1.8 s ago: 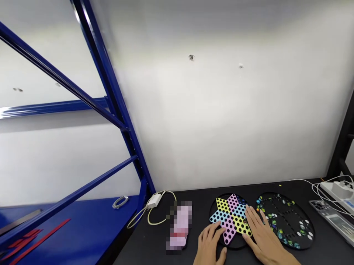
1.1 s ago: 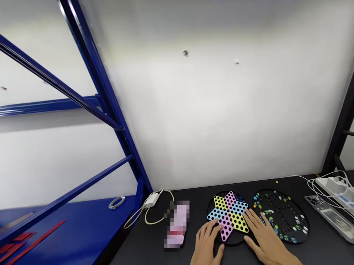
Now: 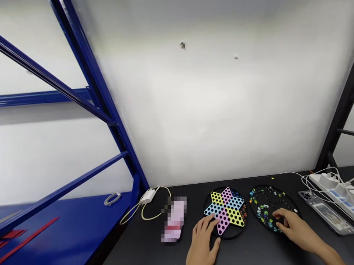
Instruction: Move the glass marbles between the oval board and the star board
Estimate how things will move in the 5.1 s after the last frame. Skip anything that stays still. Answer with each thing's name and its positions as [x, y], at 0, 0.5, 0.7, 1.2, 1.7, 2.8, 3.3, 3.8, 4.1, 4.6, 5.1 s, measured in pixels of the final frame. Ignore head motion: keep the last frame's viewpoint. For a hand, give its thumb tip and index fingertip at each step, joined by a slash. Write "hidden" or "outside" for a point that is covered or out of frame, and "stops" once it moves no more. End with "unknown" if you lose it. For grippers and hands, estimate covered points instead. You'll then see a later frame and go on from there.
bunch of light blue glass marbles: hidden hidden hidden [284, 207] hidden [265, 195] hidden hidden hidden hidden hidden
right hand: [278, 221]/[273, 216] [272, 226]/[267, 223] [273, 227]/[270, 225] [281, 194]/[278, 200] [283, 225]/[291, 232] [261, 184]/[257, 192] [253, 194]/[252, 192] [257, 188]/[262, 193] [259, 192]/[265, 195] [258, 191]/[264, 194] [256, 188]/[257, 191]

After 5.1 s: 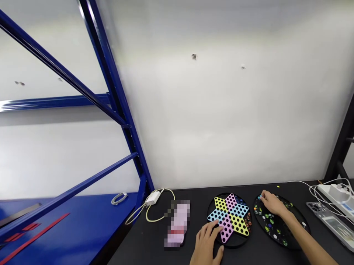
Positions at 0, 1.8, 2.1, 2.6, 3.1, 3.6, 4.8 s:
left hand: [217, 248]/[224, 229] [231, 180]/[227, 179] [229, 204]/[231, 202] [223, 225]/[227, 224] [219, 222]/[223, 227] [233, 245]/[238, 234] [226, 230]/[229, 235]
right hand: [262, 196]/[263, 199] [258, 198]/[258, 199] [262, 190]/[266, 198] [239, 200]/[243, 210] [227, 228]/[225, 229] [263, 211]/[259, 204] [294, 219]/[290, 219]

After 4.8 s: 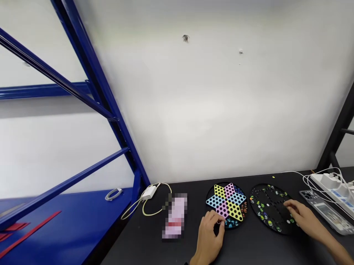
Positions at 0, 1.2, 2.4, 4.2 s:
right hand: [286, 207]/[283, 207] [266, 220]/[268, 222] [261, 189]/[262, 196] unknown

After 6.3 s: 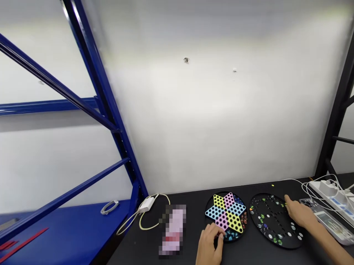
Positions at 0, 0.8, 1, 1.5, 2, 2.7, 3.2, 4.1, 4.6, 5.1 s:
bunch of yellow glass marbles: hidden hidden hidden [254, 204] [210, 209] [210, 217] [211, 223] stops
bunch of green glass marbles: hidden hidden hidden hidden hidden hidden hidden hidden [276, 223] [283, 204]
left hand: [222, 231]/[224, 238] [221, 232]/[224, 239] [221, 232]/[224, 239] [221, 231]/[223, 239] [212, 233]/[217, 240] [212, 233]/[216, 238] [211, 232]/[216, 238] [208, 230]/[215, 239] stops
right hand: [285, 205]/[286, 204] [283, 202]/[285, 205] [278, 207]/[283, 209] [251, 189]/[249, 194] [201, 205]/[211, 213] [206, 231]/[203, 218] [266, 225]/[259, 217] [282, 219]/[279, 218] [274, 224]/[271, 222] [277, 194]/[276, 197]

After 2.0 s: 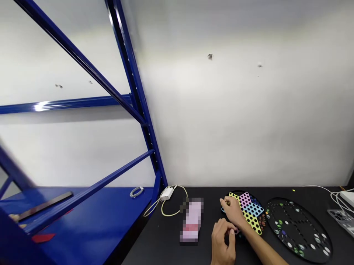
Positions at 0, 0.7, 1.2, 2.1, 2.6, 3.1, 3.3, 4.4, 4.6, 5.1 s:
bunch of yellow glass marbles: [228, 203] [228, 211] [228, 216] stops
bunch of green glass marbles: hidden hidden hidden hidden [299, 228] [306, 209] hidden hidden hidden hidden
right hand: [218, 198]/[228, 207] [222, 224]/[219, 212] [286, 229]/[278, 219] [306, 225]/[301, 224] [297, 228]/[292, 226] [299, 199]/[297, 202] [291, 200]/[291, 203] [283, 200]/[286, 203] [289, 190]/[292, 198] [273, 203]/[278, 210]

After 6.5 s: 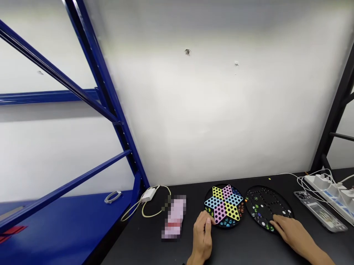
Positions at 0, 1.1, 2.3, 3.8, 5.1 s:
right hand: [270, 222]/[278, 229] [250, 211]/[253, 217] [216, 190]/[213, 189] [251, 206]/[251, 209] [261, 223]/[266, 228]

